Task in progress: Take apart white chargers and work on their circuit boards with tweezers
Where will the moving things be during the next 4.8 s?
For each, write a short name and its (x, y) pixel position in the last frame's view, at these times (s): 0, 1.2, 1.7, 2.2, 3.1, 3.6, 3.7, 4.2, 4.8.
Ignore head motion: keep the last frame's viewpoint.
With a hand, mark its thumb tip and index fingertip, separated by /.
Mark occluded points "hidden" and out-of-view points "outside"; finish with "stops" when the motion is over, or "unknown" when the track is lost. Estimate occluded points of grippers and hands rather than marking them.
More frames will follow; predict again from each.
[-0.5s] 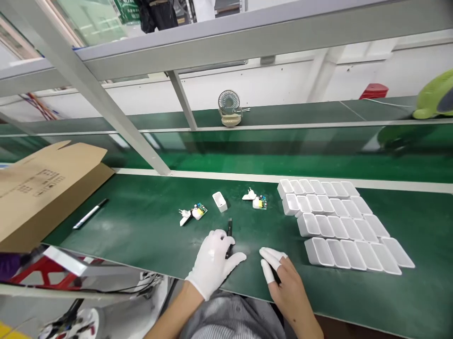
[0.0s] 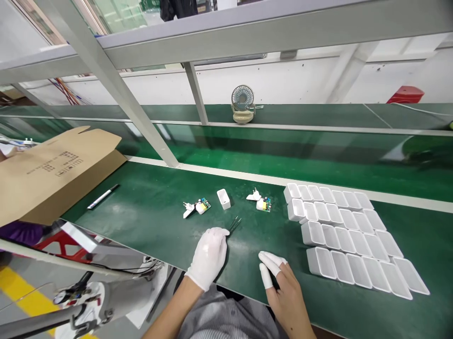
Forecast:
black tweezers: (230, 231) (151, 190) (149, 189) (150, 187) (149, 180) stops
circuit board with white plug cap: (197, 207) (197, 207) (197, 207) (197, 207) (197, 207) (201, 213) (204, 222) (215, 233) (236, 224)
white charger shell: (224, 199) (224, 199) (224, 199) (224, 199) (224, 199) (224, 199) (224, 199) (224, 199) (214, 186)
left hand: (222, 238)/(228, 234) (141, 191)/(146, 190) (139, 195)/(148, 190) (141, 193)/(150, 188) (176, 200)/(182, 195) (190, 218)/(199, 202) (194, 228)/(204, 209) (204, 230)/(208, 212) (220, 197)/(214, 179)

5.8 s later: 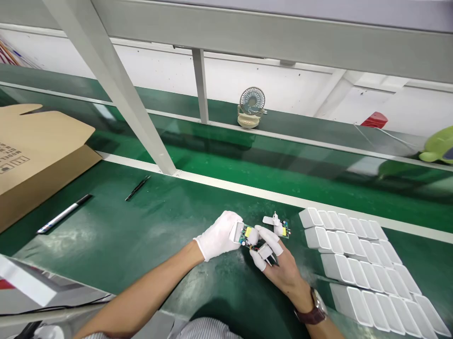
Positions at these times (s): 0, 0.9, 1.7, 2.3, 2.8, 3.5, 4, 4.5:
left hand: (238, 238)/(243, 229) (240, 239)/(244, 234) (242, 239)/(245, 227) (242, 239)/(247, 226) (241, 240)/(246, 226) (240, 240)/(244, 230) (244, 242)/(245, 228) (248, 239)/(242, 236)

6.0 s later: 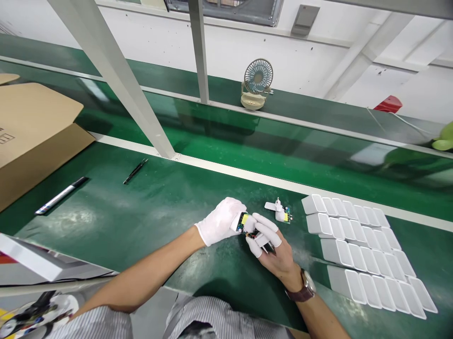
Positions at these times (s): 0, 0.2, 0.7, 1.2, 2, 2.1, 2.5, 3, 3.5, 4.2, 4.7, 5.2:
circuit board with white plug cap: (252, 228) (252, 228) (252, 227) (240, 224) (238, 211) (238, 213) (236, 212) (235, 216) (235, 210) (243, 217) (252, 209) (239, 218)
left hand: (246, 224)/(239, 224) (246, 224)/(239, 223) (245, 225)/(239, 223) (247, 229)/(248, 218) (240, 219)/(243, 206) (238, 220)/(243, 207) (227, 200)/(236, 197) (239, 231)/(243, 203) (237, 219)/(241, 198) (244, 234)/(246, 209) (244, 239)/(241, 208) (179, 184)/(174, 169)
right hand: (254, 241)/(258, 226) (254, 241)/(258, 226) (252, 240)/(256, 223) (262, 232)/(257, 215) (247, 234)/(240, 224) (245, 234)/(238, 223) (245, 233)/(238, 224) (243, 232)/(235, 223) (242, 230)/(238, 219) (250, 220)/(241, 216) (251, 226)/(252, 215) (245, 232)/(250, 214)

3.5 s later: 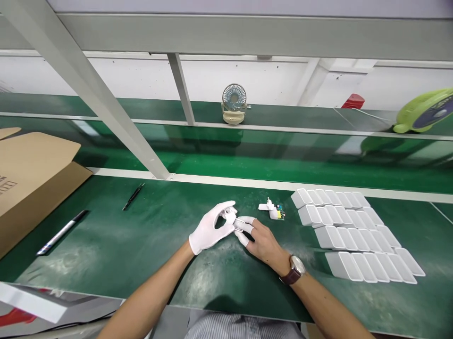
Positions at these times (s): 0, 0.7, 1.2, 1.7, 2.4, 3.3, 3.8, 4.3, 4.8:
black tweezers: (133, 197) (133, 197) (133, 197) (133, 197) (197, 225) (264, 218) (265, 215) (259, 217) (251, 230)
circuit board with white plug cap: (231, 216) (238, 221) (245, 212) (236, 223) (238, 225) (231, 209) (218, 205) (221, 211) (228, 214)
white charger shell: (231, 220) (241, 227) (237, 222) (235, 231) (237, 234) (230, 215) (218, 213) (221, 219) (226, 222)
left hand: (234, 224)/(234, 203) (243, 237)/(240, 213) (243, 242)/(236, 213) (178, 201)/(172, 188) (194, 232)/(192, 236) (245, 220)/(238, 212) (211, 198)/(224, 204) (213, 200)/(225, 208) (222, 203)/(235, 210)
right hand: (241, 234)/(235, 224) (246, 223)/(237, 221) (247, 228)/(247, 218) (244, 236)/(247, 218) (251, 243)/(247, 233) (265, 224)/(265, 211) (264, 224)/(259, 215) (249, 225)/(246, 217) (246, 236)/(241, 229)

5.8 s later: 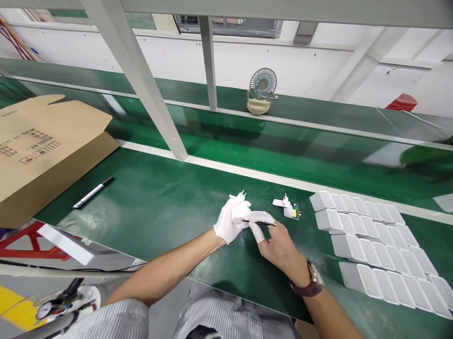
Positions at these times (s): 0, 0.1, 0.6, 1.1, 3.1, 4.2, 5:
black tweezers: (258, 222) (258, 222) (257, 221) (276, 217) (258, 225) (270, 220) (247, 231)
circuit board with white plug cap: (240, 204) (239, 204) (238, 204) (241, 200) hidden (232, 190) (245, 189)
white charger shell: (239, 214) (239, 213) (239, 213) (240, 208) hidden (231, 197) (241, 195)
left hand: (242, 199)/(248, 205) (241, 200)/(247, 206) (242, 200)/(248, 205) (234, 188)/(243, 198) unknown
right hand: (254, 226)/(246, 218) (254, 226)/(245, 218) (253, 226)/(246, 219) (267, 223)/(268, 213) (251, 229)/(243, 221) (261, 222)/(260, 217) (250, 227)/(238, 213)

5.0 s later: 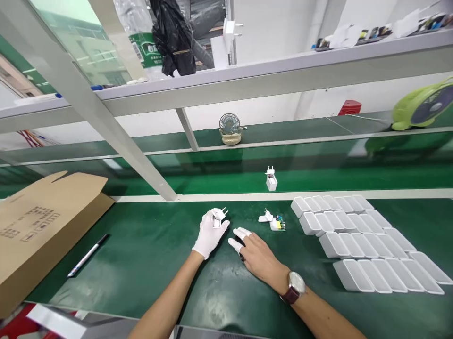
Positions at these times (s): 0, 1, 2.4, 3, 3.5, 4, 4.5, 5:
black tweezers: (241, 256) hidden (171, 224) (151, 230) (147, 230) (145, 226) (149, 219) (148, 226)
circuit board with white plug cap: (219, 216) hidden (144, 180) stops
white charger shell: (217, 221) hidden (146, 185) stops
right hand: (244, 252)/(229, 240) (236, 251)/(231, 241) (242, 249)/(233, 238) (242, 250)/(234, 238) (242, 250)/(234, 239) (243, 250)/(233, 242) (241, 245)/(232, 237) (289, 234)/(284, 225)

